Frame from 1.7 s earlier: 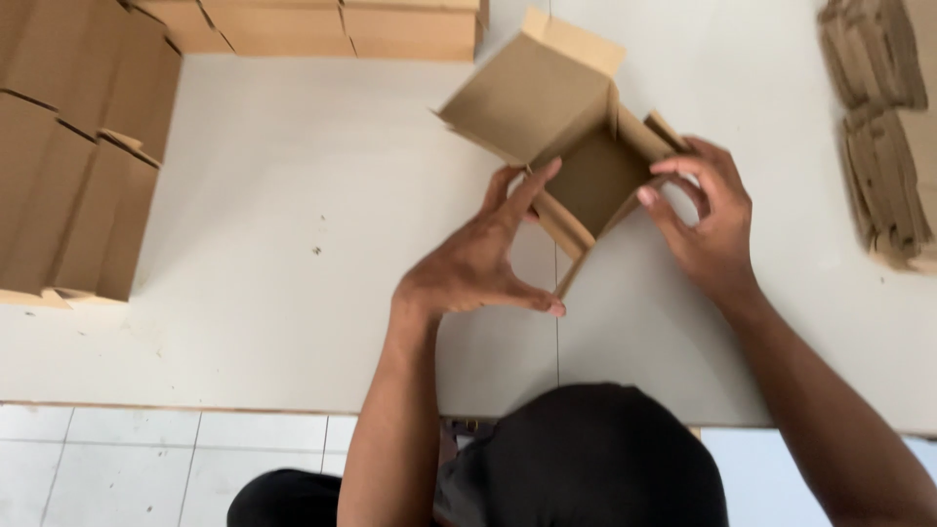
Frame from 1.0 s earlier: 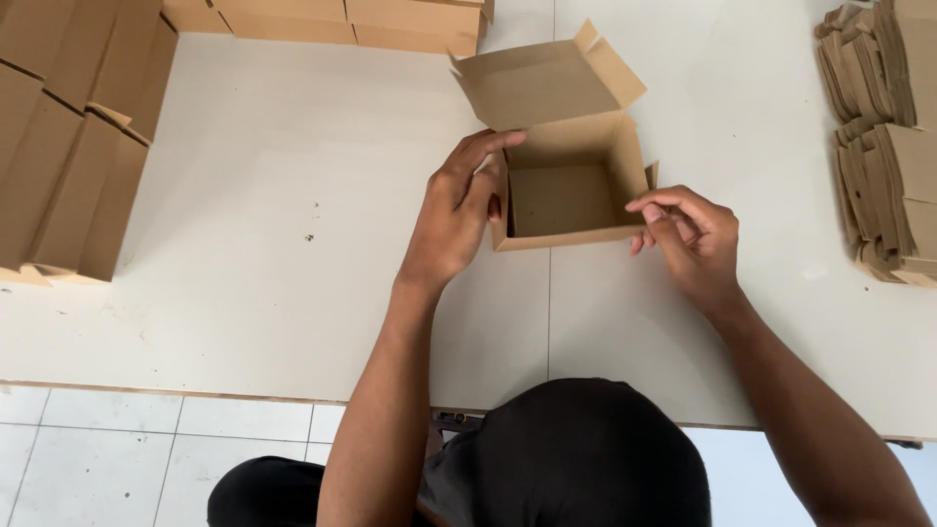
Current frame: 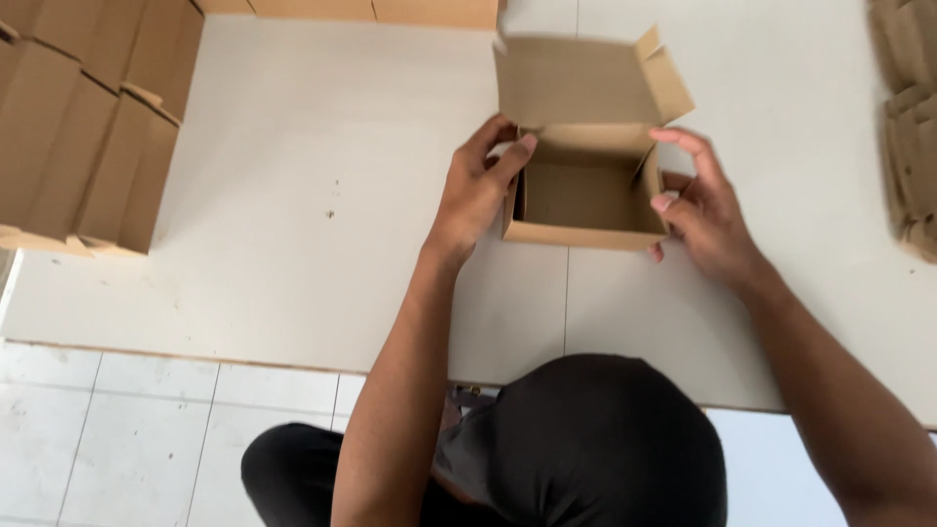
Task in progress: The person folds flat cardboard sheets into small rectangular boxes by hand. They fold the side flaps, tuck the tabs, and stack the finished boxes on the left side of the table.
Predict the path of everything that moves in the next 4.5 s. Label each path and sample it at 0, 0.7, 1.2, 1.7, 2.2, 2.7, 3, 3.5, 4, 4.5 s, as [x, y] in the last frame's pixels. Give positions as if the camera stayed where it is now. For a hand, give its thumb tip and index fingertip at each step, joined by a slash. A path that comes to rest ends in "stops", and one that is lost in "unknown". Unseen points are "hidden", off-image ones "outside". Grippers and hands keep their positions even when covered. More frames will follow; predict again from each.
small brown cardboard box: [586, 179] [587, 168] [597, 164] [605, 169] [591, 143] [585, 146] [591, 148] [597, 161] [600, 174] [598, 169]
left hand: [531, 138]/[519, 155] [521, 136]/[541, 114] [507, 121]/[535, 99] [559, 226]/[561, 126] [528, 142]/[489, 103] [518, 136]/[508, 94] [536, 155]/[510, 98] [537, 176]/[530, 139] [540, 217]/[550, 128] [552, 226]/[564, 137]
right hand: [653, 199]/[650, 137] [667, 188]/[703, 139] [684, 193]/[656, 149] [719, 168]/[662, 155] [695, 186]/[651, 163] [629, 214]/[628, 172] [638, 205]/[641, 166] [640, 234]/[644, 152] [654, 239]/[639, 171] [638, 240]/[637, 162]

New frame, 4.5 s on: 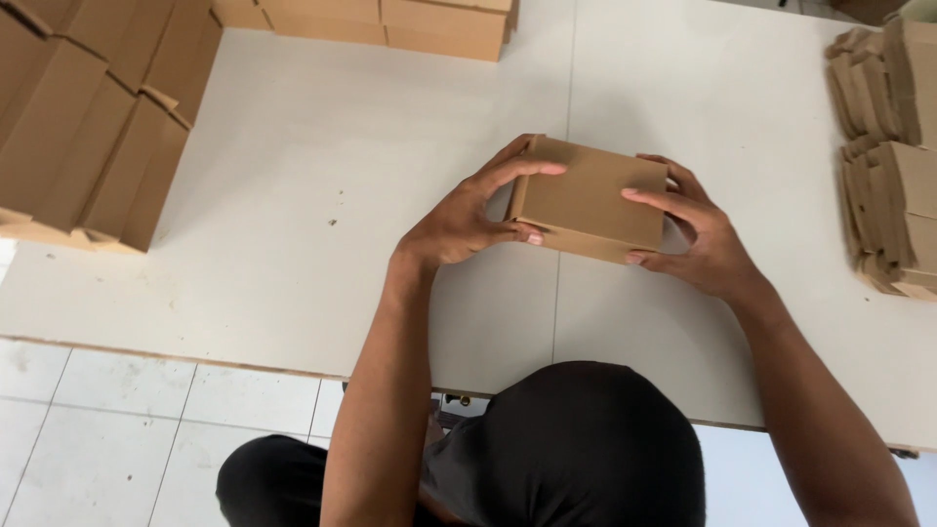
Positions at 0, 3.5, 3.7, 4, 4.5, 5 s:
flat die-cut cardboard sheet: hidden hidden [790, 149] [679, 172] [612, 192] [613, 192]
left hand: [549, 249]/[563, 168] [498, 155]/[506, 119] [496, 149]/[504, 116] [496, 148]/[505, 118] [524, 170]/[546, 154] [533, 183]/[557, 159]

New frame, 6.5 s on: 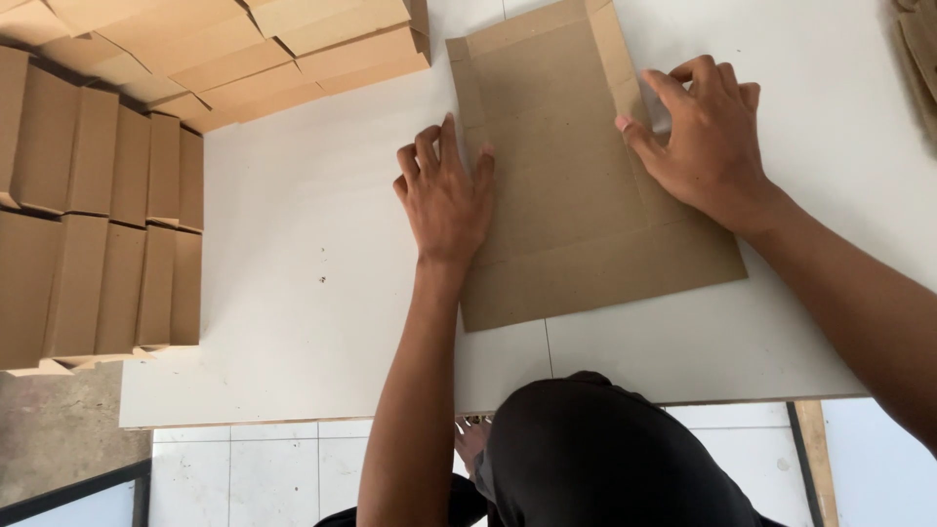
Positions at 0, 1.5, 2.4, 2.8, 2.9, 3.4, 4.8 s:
flat die-cut cardboard sheet: [571, 176] [581, 212] [586, 227] [581, 238] [581, 239] [583, 236] [566, 225]
left hand: [491, 153]/[451, 121] [551, 167]/[554, 154] [513, 144]/[475, 92] [532, 157]/[529, 114] [539, 161]/[548, 121] [534, 139]/[513, 79] [527, 165]/[486, 118]
right hand: [624, 130]/[645, 86] [563, 137]/[568, 145] [589, 103]/[610, 64] [545, 146]/[543, 106] [543, 141]/[547, 122] [566, 116]/[570, 54] [651, 177]/[679, 102]

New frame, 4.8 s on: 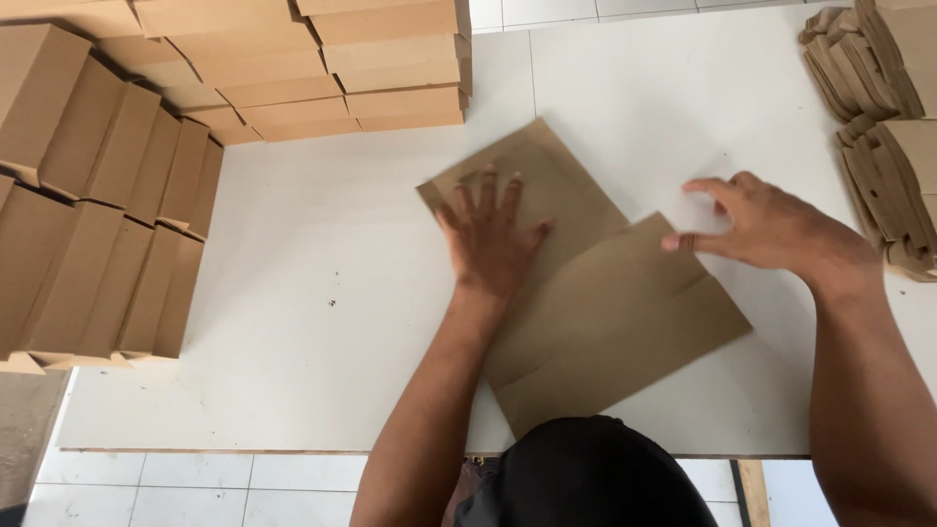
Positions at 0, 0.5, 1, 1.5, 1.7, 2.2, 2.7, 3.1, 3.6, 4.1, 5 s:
flat die-cut cardboard sheet: [578, 278] [552, 269] [558, 279] [562, 262] [562, 260] [562, 260] [561, 263] [563, 264] [565, 264] [571, 267] [577, 267]
left hand: [547, 221]/[513, 174] [507, 225]/[468, 185] [590, 279]/[574, 203] [592, 254]/[563, 195] [589, 255]/[561, 195] [566, 219]/[536, 177] [554, 225]/[544, 177] [555, 223]/[547, 171] [561, 217]/[546, 179] [572, 213]/[543, 176] [541, 186]/[549, 184]
right hand: [664, 244]/[684, 187] [666, 221]/[688, 160] [659, 218]/[669, 170] [616, 215]/[620, 210] [676, 187]/[694, 185] [636, 178]/[631, 172] [592, 187]/[597, 130] [602, 182]/[598, 139] [604, 181]/[596, 140] [610, 172]/[607, 136] [575, 235]/[558, 205]

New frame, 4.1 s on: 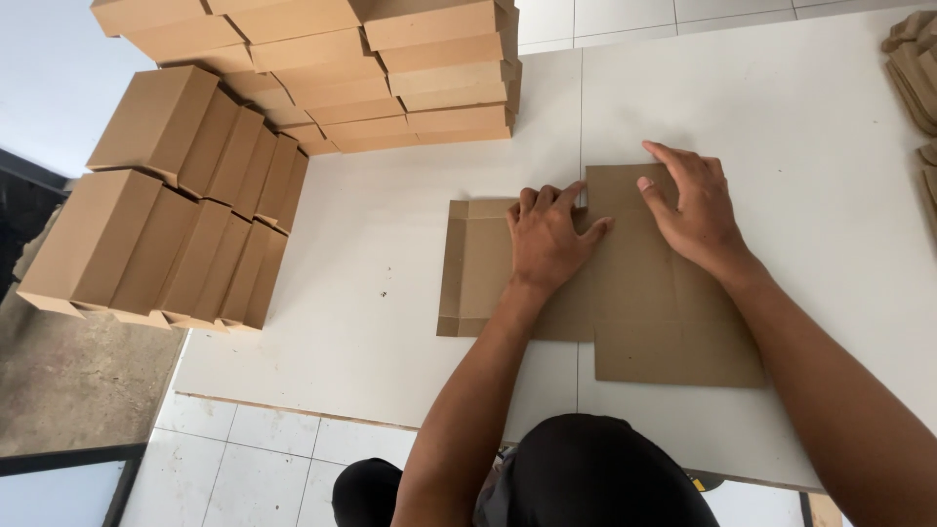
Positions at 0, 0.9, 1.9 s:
flat die-cut cardboard sheet: [603, 275] [604, 274] [583, 270]
left hand: [606, 223]/[581, 187] [573, 197]/[581, 195] [559, 211]/[565, 208]
right hand: [647, 185]/[646, 151] [604, 244]/[591, 215] [591, 251]/[574, 211]

